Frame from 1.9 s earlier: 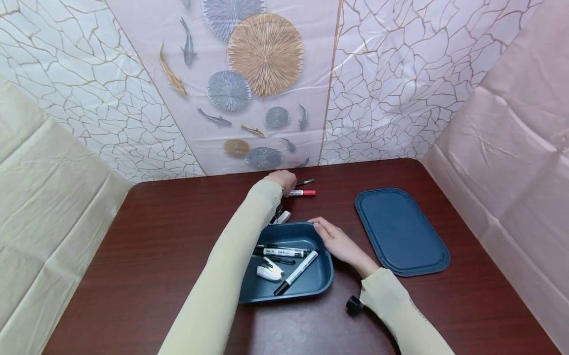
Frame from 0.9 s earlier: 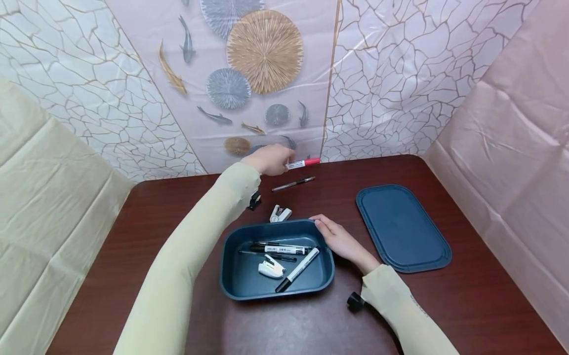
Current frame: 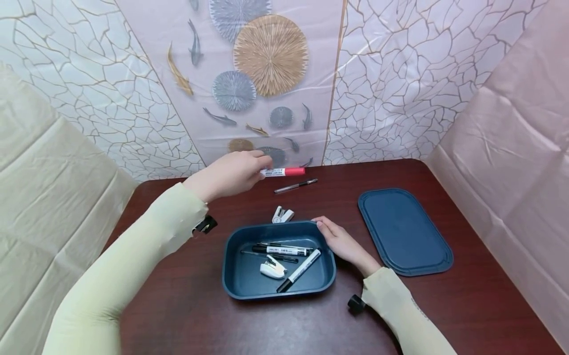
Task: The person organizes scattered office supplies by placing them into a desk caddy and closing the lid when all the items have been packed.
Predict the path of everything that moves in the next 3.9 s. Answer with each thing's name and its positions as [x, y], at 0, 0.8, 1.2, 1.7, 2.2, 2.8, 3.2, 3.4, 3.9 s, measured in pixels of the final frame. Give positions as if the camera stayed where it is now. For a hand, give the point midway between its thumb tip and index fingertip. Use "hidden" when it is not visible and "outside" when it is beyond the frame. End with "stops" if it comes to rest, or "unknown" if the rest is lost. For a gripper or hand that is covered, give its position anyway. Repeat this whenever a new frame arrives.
red-capped marker: [275, 173] [260, 191] [263, 207] [270, 215] [273, 227] [271, 230] [270, 235] [271, 238] [275, 237]
left hand: [274, 174] [260, 194] [263, 210] [269, 220] [273, 231] [272, 234] [271, 238] [271, 239] [276, 237]

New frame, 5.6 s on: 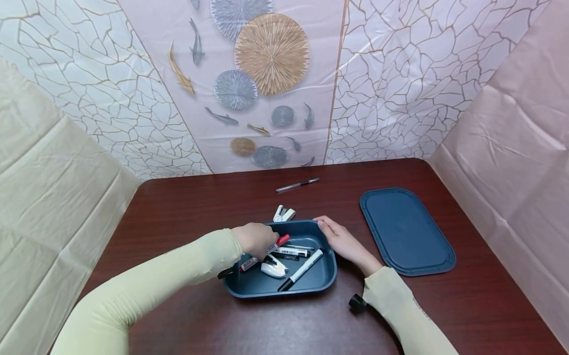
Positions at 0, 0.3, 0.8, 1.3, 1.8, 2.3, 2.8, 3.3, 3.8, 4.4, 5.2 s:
left hand: [275, 250] [273, 252] [278, 244] [289, 214] [289, 170] [292, 165] [296, 168] [296, 175] [297, 179] [299, 182] [292, 189]

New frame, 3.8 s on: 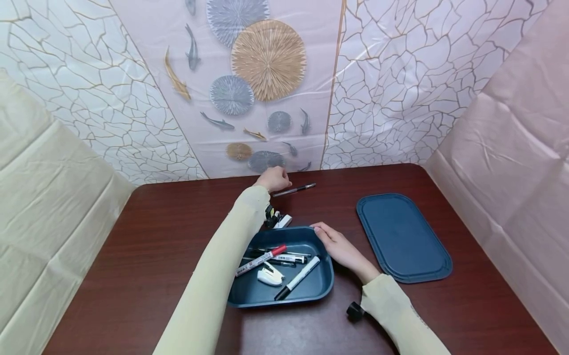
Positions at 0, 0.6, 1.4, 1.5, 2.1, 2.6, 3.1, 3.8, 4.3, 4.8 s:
clear pen with black grip: [295, 189] [295, 189] [295, 190] [295, 190] [295, 190] [289, 185] [288, 173] [291, 159] [289, 156] [292, 152]
left hand: [294, 184] [296, 187] [289, 194] [289, 195] [289, 193] [282, 187] [279, 176] [280, 165] [279, 160] [281, 159]

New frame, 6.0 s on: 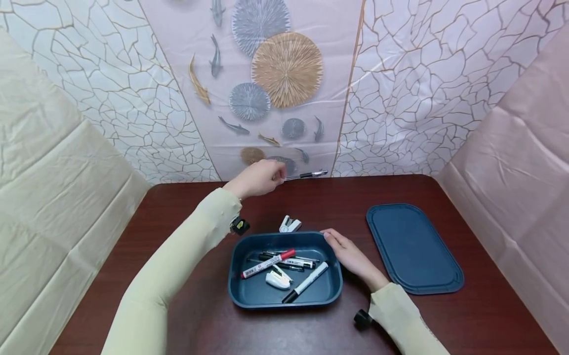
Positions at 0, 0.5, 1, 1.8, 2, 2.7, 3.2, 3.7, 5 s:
clear pen with black grip: [302, 176] [302, 187] [300, 196] [292, 211] [291, 215] [292, 237] [292, 256] [294, 276] [282, 292]
left hand: [289, 180] [289, 190] [285, 197] [277, 212] [276, 217] [277, 236] [279, 250] [280, 267] [269, 279]

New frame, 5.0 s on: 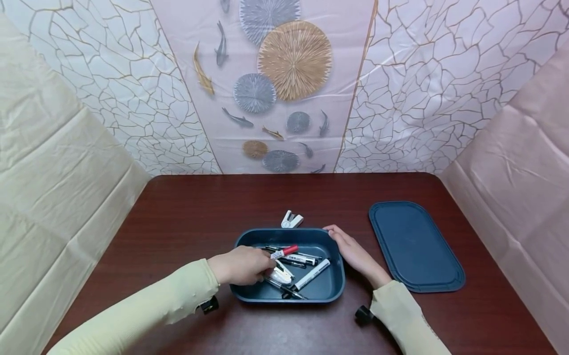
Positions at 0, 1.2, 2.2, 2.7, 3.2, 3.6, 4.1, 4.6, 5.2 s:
small white stapler: [292, 220] [292, 220] [292, 220] [296, 220] [297, 219] [293, 211] [290, 194] [289, 178] [291, 157]
left hand: [271, 275] [300, 194] [308, 213] [309, 215] [307, 218] [305, 213] [305, 194] [302, 177] [303, 159]

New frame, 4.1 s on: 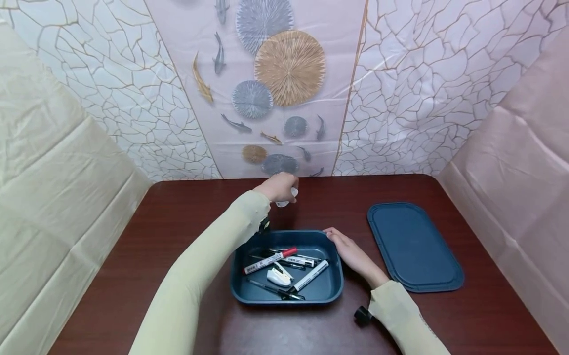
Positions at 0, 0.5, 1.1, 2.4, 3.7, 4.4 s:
small white stapler: [287, 196] [286, 181] [287, 160] [301, 230] [320, 284] [320, 283]
left hand: [303, 196] [300, 180] [300, 162] [315, 232] [334, 285] [334, 279]

